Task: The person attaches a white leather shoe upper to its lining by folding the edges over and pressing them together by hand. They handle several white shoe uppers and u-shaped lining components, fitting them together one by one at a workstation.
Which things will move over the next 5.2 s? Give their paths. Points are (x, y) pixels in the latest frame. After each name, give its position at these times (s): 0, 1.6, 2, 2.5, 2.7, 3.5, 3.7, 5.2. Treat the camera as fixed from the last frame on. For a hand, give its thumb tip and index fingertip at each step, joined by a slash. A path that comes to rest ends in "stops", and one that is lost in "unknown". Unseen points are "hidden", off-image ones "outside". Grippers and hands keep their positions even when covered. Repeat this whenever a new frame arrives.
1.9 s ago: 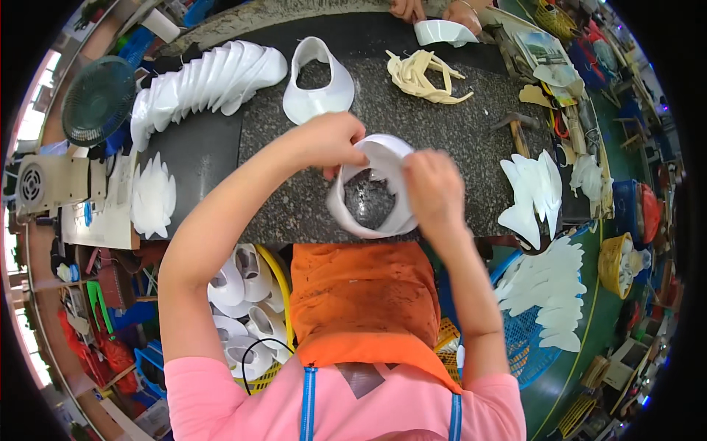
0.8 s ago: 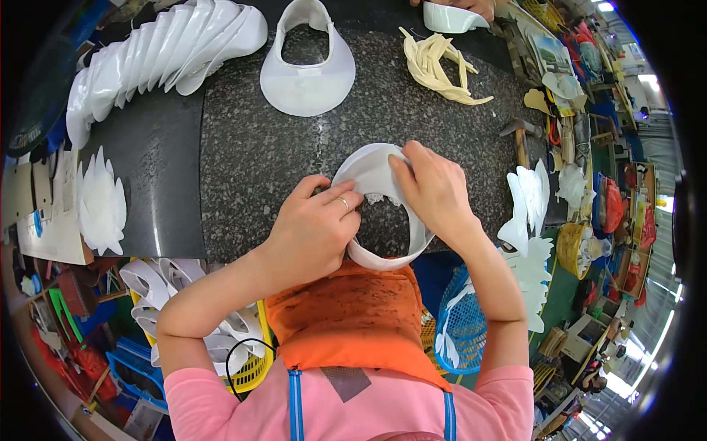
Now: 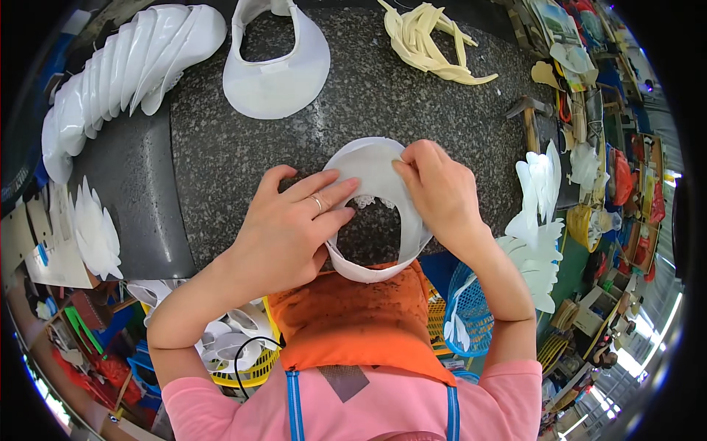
white shoe upper with rhinestone bow: (376, 207) (337, 198) (328, 187) (337, 187) (342, 175) (338, 177) (336, 183) (326, 276)
left hand: (316, 241)/(346, 215) (307, 186)/(325, 158) (360, 212)/(343, 172) (356, 251)/(351, 215) (317, 238)/(328, 212) (302, 239)/(312, 213) (294, 243)/(298, 216) (312, 306)/(310, 288)
right hand: (401, 165)/(409, 155) (388, 198)/(371, 172) (353, 153)/(350, 139) (365, 137)/(359, 126) (390, 211)/(380, 197) (385, 232)/(375, 222) (338, 236)/(322, 220) (346, 292)/(356, 276)

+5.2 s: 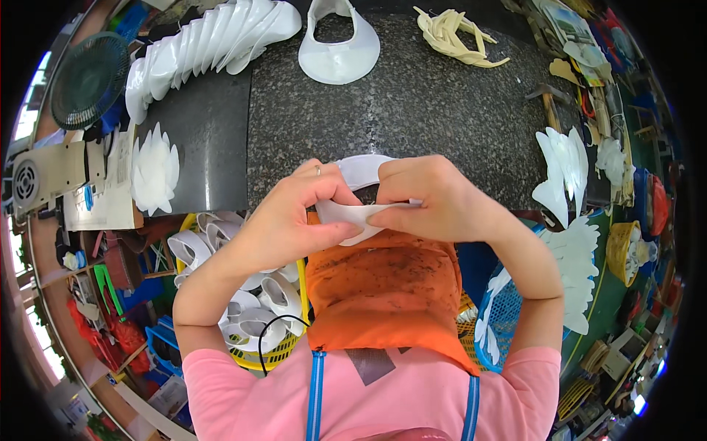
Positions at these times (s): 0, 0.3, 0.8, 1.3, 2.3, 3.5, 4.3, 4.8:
white shoe upper with rhinestone bow: (365, 202) (364, 204) (397, 230) (383, 205) (400, 142) (397, 141) (399, 115) (389, 126)
left hand: (347, 231)/(349, 213) (329, 225)/(330, 214) (390, 212)/(398, 199) (374, 191)/(377, 179) (408, 212)/(399, 211) (361, 179)/(388, 163) (356, 170)/(349, 152) (371, 179)/(358, 147)
right hand: (381, 220)/(391, 205) (423, 190)/(423, 184) (398, 179)/(416, 178) (415, 192)/(405, 173) (434, 125)/(412, 136) (403, 211)/(386, 193) (421, 177)/(431, 134) (421, 157)/(411, 143)

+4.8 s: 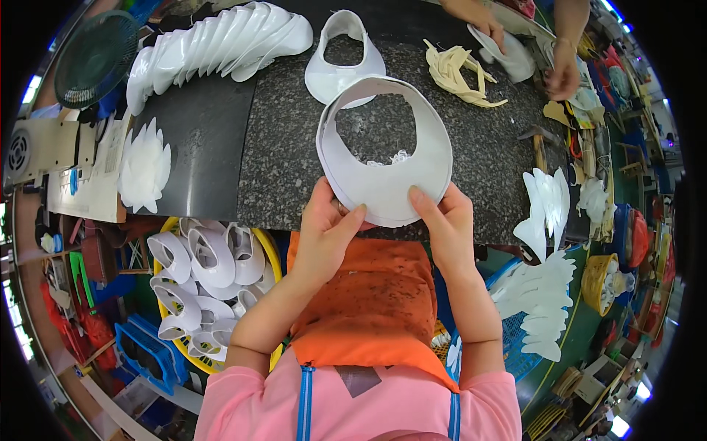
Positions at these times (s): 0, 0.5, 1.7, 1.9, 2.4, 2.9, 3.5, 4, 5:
white shoe upper with rhinestone bow: (384, 154) (361, 151) (366, 158) (376, 176) (369, 216) (356, 152) (359, 149) (365, 150) (371, 147)
left hand: (362, 205)/(352, 172) (357, 200)/(346, 169) (382, 222)/(388, 208) (366, 259)/(368, 219) (337, 175)/(347, 154) (394, 192)/(389, 170) (395, 184)/(394, 178) (390, 163)/(386, 161) (398, 165)/(391, 161)
right hand: (412, 188)/(403, 173) (401, 195)/(391, 185) (419, 170)/(406, 167) (426, 160)/(414, 154) (413, 178)/(407, 163) (417, 182)/(405, 175) (411, 188)/(403, 182) (410, 172)/(419, 169) (425, 223)/(435, 217)

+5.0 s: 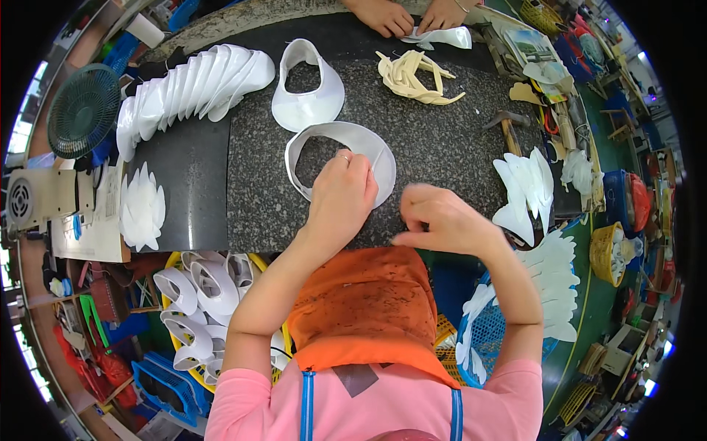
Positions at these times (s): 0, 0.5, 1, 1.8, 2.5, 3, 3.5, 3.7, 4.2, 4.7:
white shoe upper with rhinestone bow: (341, 164) (338, 167) (334, 190) (346, 212) (354, 223) (355, 228) stops
left hand: (369, 176)/(362, 174) (348, 165)/(343, 167) (328, 162)/(318, 150) (331, 182)/(311, 185) (337, 258)/(343, 212) (351, 258)/(350, 206) (353, 260)/(354, 202) (354, 258)/(353, 202) (370, 264)/(370, 202) (381, 263)/(395, 216)
right hand: (403, 226)/(412, 219) (388, 173)/(382, 174) (356, 175)/(373, 170) (374, 178)/(377, 165) (377, 195)/(383, 169) (377, 203)/(395, 212) (380, 203)/(397, 214) (382, 203)/(398, 215) (387, 211)/(399, 217) (416, 214)/(420, 212)

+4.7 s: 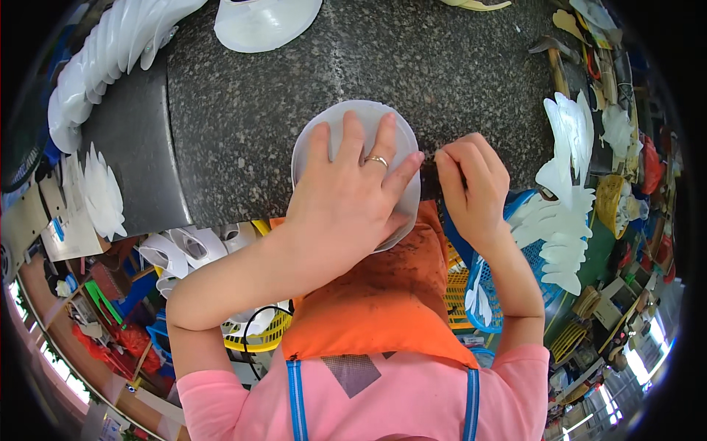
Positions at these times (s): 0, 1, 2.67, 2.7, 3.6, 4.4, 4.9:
white shoe upper with rhinestone bow: (357, 173) (396, 135) (389, 62) (391, 62) (369, 80) (326, 80) (308, 76)
left hand: (388, 216)/(408, 157) (281, 156)/(310, 98) (348, 112)/(371, 84) (354, 114)/(374, 87) (353, 146)/(350, 93) (364, 184)/(360, 135) (313, 141)/(321, 96)
right hand: (437, 155)/(442, 154) (423, 181)/(417, 153) (475, 51)/(429, 40) (480, 57)/(439, 45) (373, 155)/(399, 137) (371, 154)/(384, 136) (366, 154)/(374, 141)

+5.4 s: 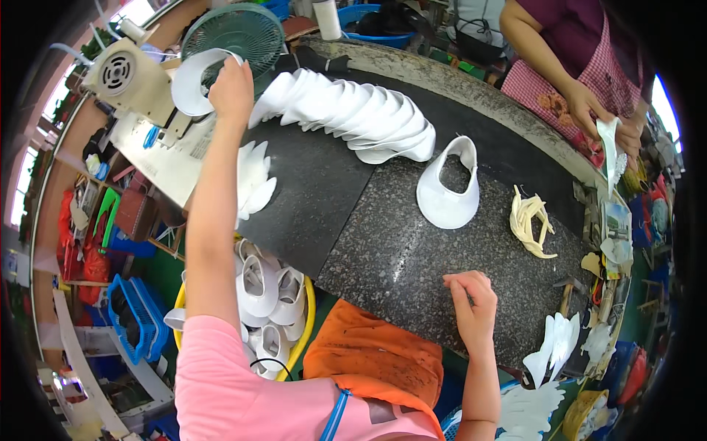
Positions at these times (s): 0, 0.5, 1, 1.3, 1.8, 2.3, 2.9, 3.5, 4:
white shoe upper with rhinestone bow: (203, 83) (262, 91) hidden hidden hidden hidden hidden hidden hidden
glossy white shoe upper: (450, 186) (440, 181) (457, 254) (432, 225) (444, 186) (427, 179) (455, 186) stops
white shoe upper: hidden hidden hidden hidden hidden hidden hidden (252, 272) (337, 292)
flat off-white lining strip: hidden hidden hidden hidden hidden hidden hidden (544, 426) (575, 377)
left hand: (251, 70)/(239, 72) (279, 64)/(261, 69) (408, 241)/(412, 222) (383, 203)/(385, 187) (391, 175)/(394, 157) (369, 168)/(367, 138) (369, 174)/(364, 144) (237, 291)/(231, 284) (339, 313)/(329, 262)
right hand: (455, 282)/(450, 278) (432, 209)/(438, 189) (426, 283)/(438, 260) (503, 369)/(505, 366) (476, 407)/(472, 405) (438, 427)/(433, 431) (511, 390)/(511, 394) (550, 412)/(552, 409) (574, 379)/(577, 375)

